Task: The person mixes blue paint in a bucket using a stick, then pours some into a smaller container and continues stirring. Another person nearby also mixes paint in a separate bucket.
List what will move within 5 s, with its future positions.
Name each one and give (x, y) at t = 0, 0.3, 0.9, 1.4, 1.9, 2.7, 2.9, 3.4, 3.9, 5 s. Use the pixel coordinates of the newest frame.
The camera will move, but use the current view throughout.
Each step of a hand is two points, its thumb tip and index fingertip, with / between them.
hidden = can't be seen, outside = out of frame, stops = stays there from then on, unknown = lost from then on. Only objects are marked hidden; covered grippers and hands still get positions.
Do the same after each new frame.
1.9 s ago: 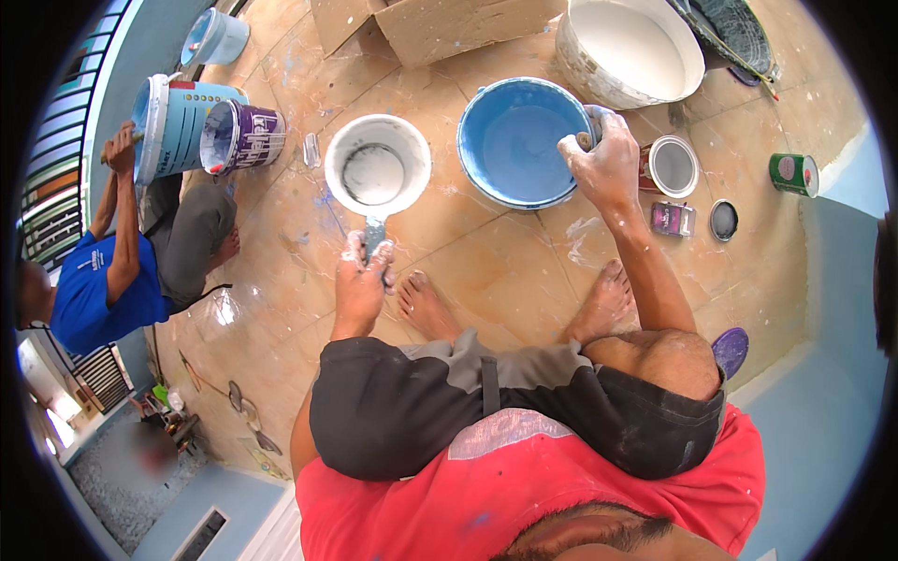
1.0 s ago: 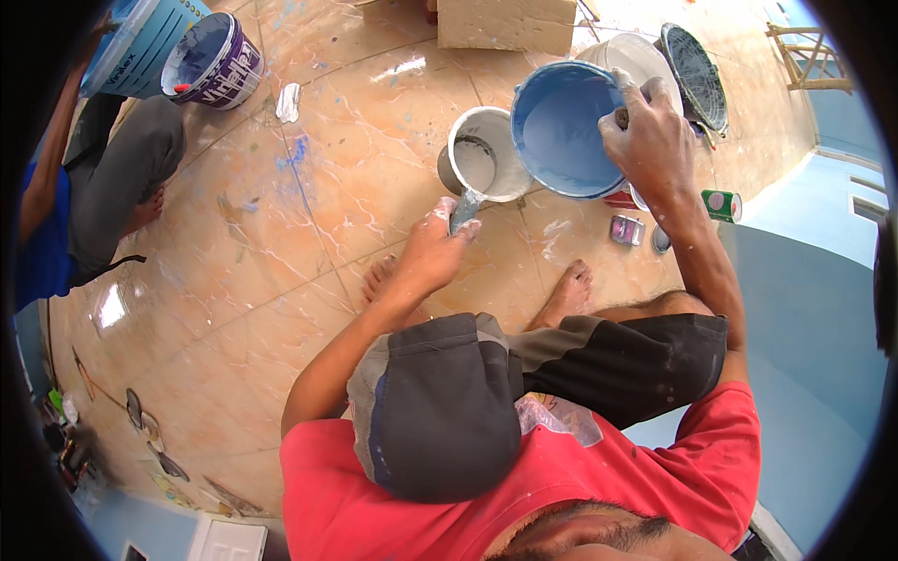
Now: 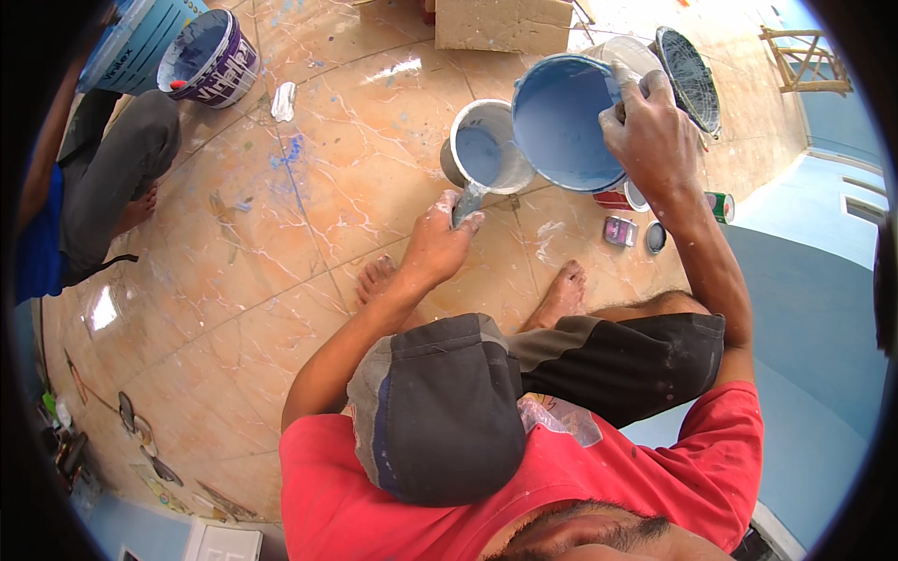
gray-green plastic dipper with white-stained interior: (485, 149) (480, 152) (456, 141) (406, 132) (430, 92) (474, 65) (487, 78) (526, 79) (528, 86) (532, 101)
small blue paint bucket: (572, 122) (571, 122) (574, 110) (542, 131) (572, 163) stops
wooden-handled putty knife: (617, 111) (603, 112) (614, 104) (562, 144) (554, 149) (531, 108) (525, 97) (625, 135) (594, 89) (591, 104)
left hand: (476, 217)/(462, 210) (470, 217)/(457, 216) (447, 213)/(438, 211) (401, 208)/(391, 209) (418, 186)/(405, 178) (440, 159)/(430, 153) (459, 174)/(439, 162) (481, 165)/(460, 153) (484, 174)/(469, 165) (488, 184)/(474, 168)
right hand: (614, 107)/(617, 67) (601, 108)/(601, 66) (609, 102)/(621, 68) (560, 134)/(573, 112) (562, 146)/(572, 137) (542, 130)/(547, 125) (535, 142)/(534, 139) (653, 166)/(657, 138) (604, 134)/(610, 108) (592, 131)/(593, 110)

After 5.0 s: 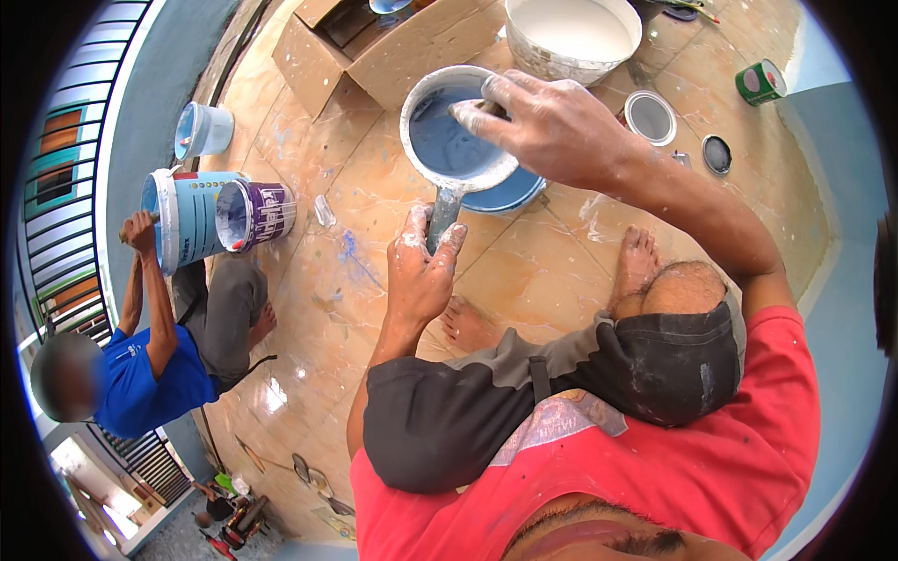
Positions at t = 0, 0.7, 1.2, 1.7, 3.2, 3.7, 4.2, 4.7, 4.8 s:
gray-green plastic dipper with white-stained interior: (455, 130) (451, 135) (456, 137) (449, 136) (448, 136) (446, 134) (424, 136) stops
wooden-handled putty knife: (480, 108) (463, 129) (476, 128) (459, 119) (487, 160) (490, 156) (504, 133) (513, 136) (512, 135)
left hand: (457, 228)/(445, 218) (458, 231)/(446, 219) (451, 232)/(438, 225) (447, 233)/(432, 224) (446, 232)/(430, 220) (444, 232)/(428, 217) (437, 231)/(418, 213) stops
right hand: (501, 130)/(485, 112) (471, 125)/(477, 116) (522, 154)/(501, 132) (504, 147)/(486, 126) (514, 169)/(498, 146) (515, 171)/(504, 144) (541, 156)/(540, 124) (546, 162)/(549, 130) (547, 162)/(548, 130)

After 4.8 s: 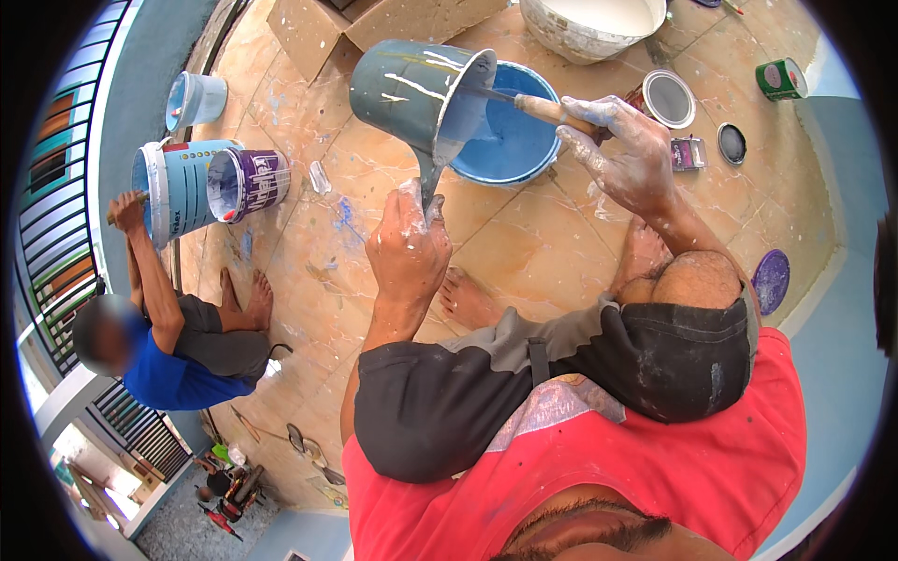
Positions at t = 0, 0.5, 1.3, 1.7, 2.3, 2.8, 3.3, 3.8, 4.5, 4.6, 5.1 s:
gray-green plastic dipper with white-stained interior: (422, 101) (424, 94) (432, 88) (405, 87) (391, 82) (405, 75) (388, 65) (403, 73) (384, 142) (391, 151) (412, 150)
wooden-handled putty knife: (528, 104) (534, 100) (554, 102) (545, 87) (514, 60) (514, 76) (518, 89) (572, 97) (489, 120) (485, 136) hidden
left hand: (434, 203)/(418, 183) (433, 203)/(419, 181) (426, 199)/(414, 180) (422, 197)/(407, 180) (421, 196)/(397, 179) (425, 187)/(404, 170) (416, 184)/(390, 164) (422, 178)/(403, 161) (406, 190)/(407, 199) (416, 193)/(416, 204) (439, 197)/(438, 206)
right hand: (563, 135)/(567, 101) (558, 128)/(562, 97) (565, 130)/(581, 100) (564, 117)/(580, 85) (538, 96)/(549, 60) (523, 99)/(530, 72) (554, 122)/(563, 97) (619, 128)/(628, 101) (497, 114)/(505, 106) (494, 133)/(500, 122) (500, 114)/(499, 101)

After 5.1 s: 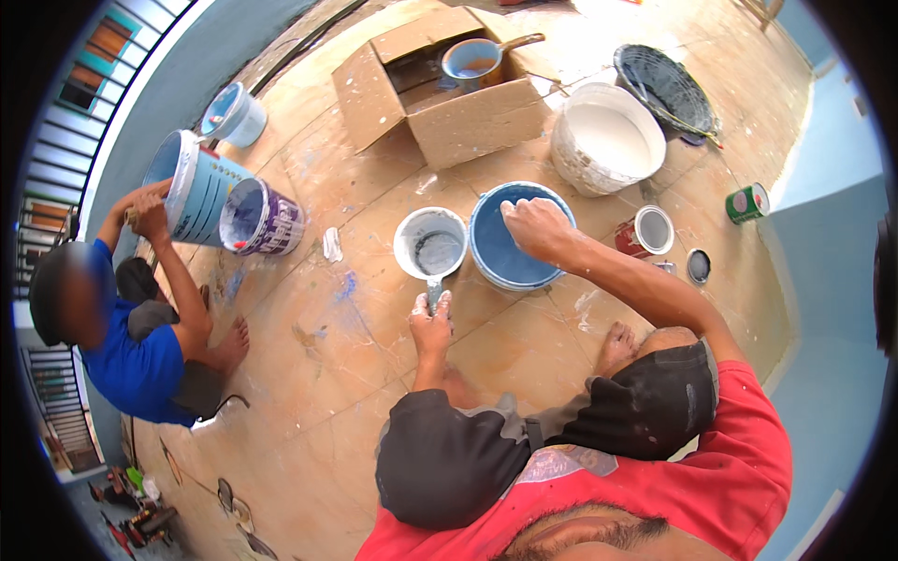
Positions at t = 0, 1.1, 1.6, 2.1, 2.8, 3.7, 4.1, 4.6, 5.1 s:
wooden-handled putty knife: hidden (508, 224) (535, 227) (520, 225) hidden hidden hidden hidden hidden
right hand: (517, 229)/(518, 217) (516, 233)/(510, 228) (550, 245)/(552, 244) (520, 228)/(526, 223) (547, 251)/(548, 248) (516, 238)/(513, 232) (546, 252)/(540, 252) (520, 235)/(513, 230) (539, 252)/(541, 252)

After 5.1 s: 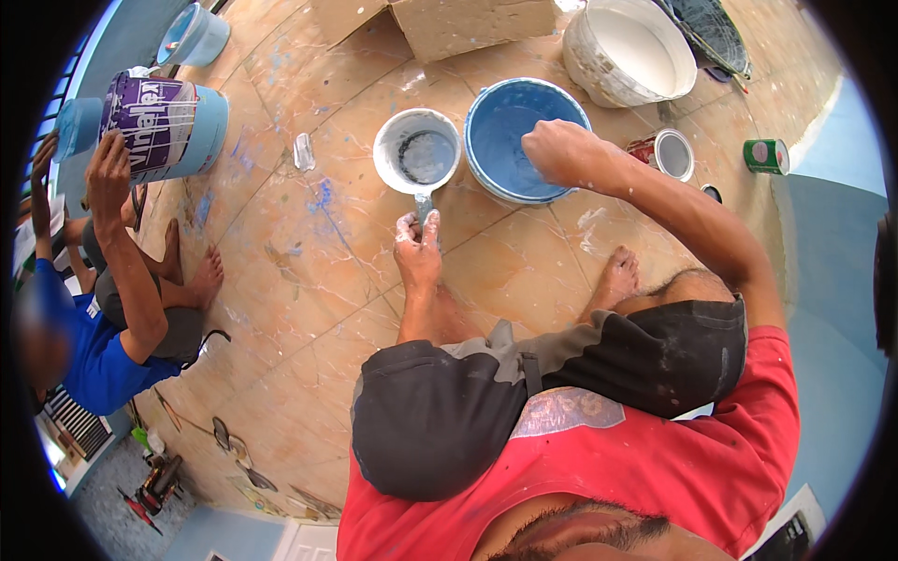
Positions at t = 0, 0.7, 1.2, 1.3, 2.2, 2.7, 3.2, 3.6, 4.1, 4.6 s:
right hand: (546, 159)/(548, 159) (527, 130)/(534, 132) (547, 164)/(544, 165) (555, 159)/(553, 160) (552, 155)/(555, 154) (522, 141)/(533, 144) (522, 147)/(517, 141) (549, 162)/(550, 162) (518, 142)/(514, 136) (558, 149)/(559, 148)

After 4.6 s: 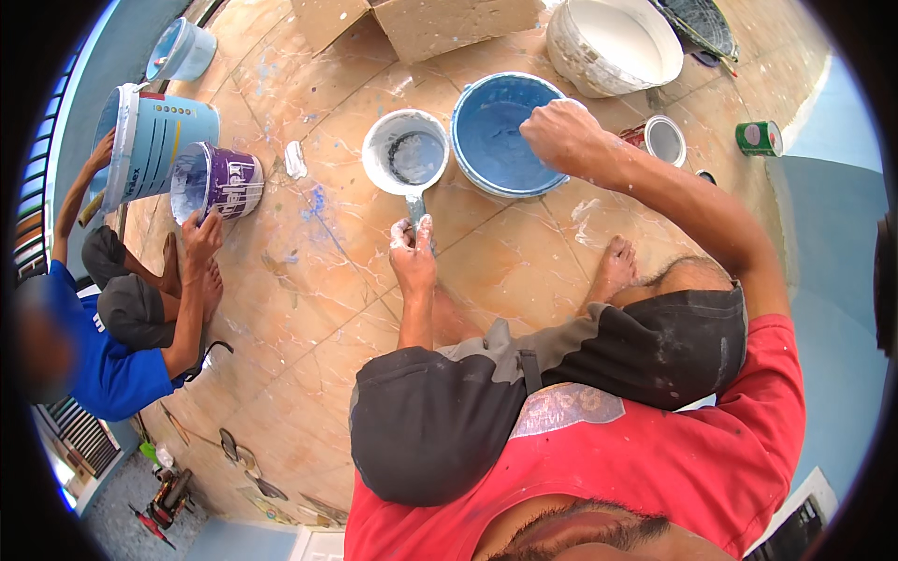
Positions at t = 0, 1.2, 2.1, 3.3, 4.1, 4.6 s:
right hand: (546, 142)/(548, 141) (525, 158)/(525, 156) (536, 126)/(538, 120) (520, 162)/(521, 157) (522, 123)/(525, 121) (527, 158)/(541, 151)

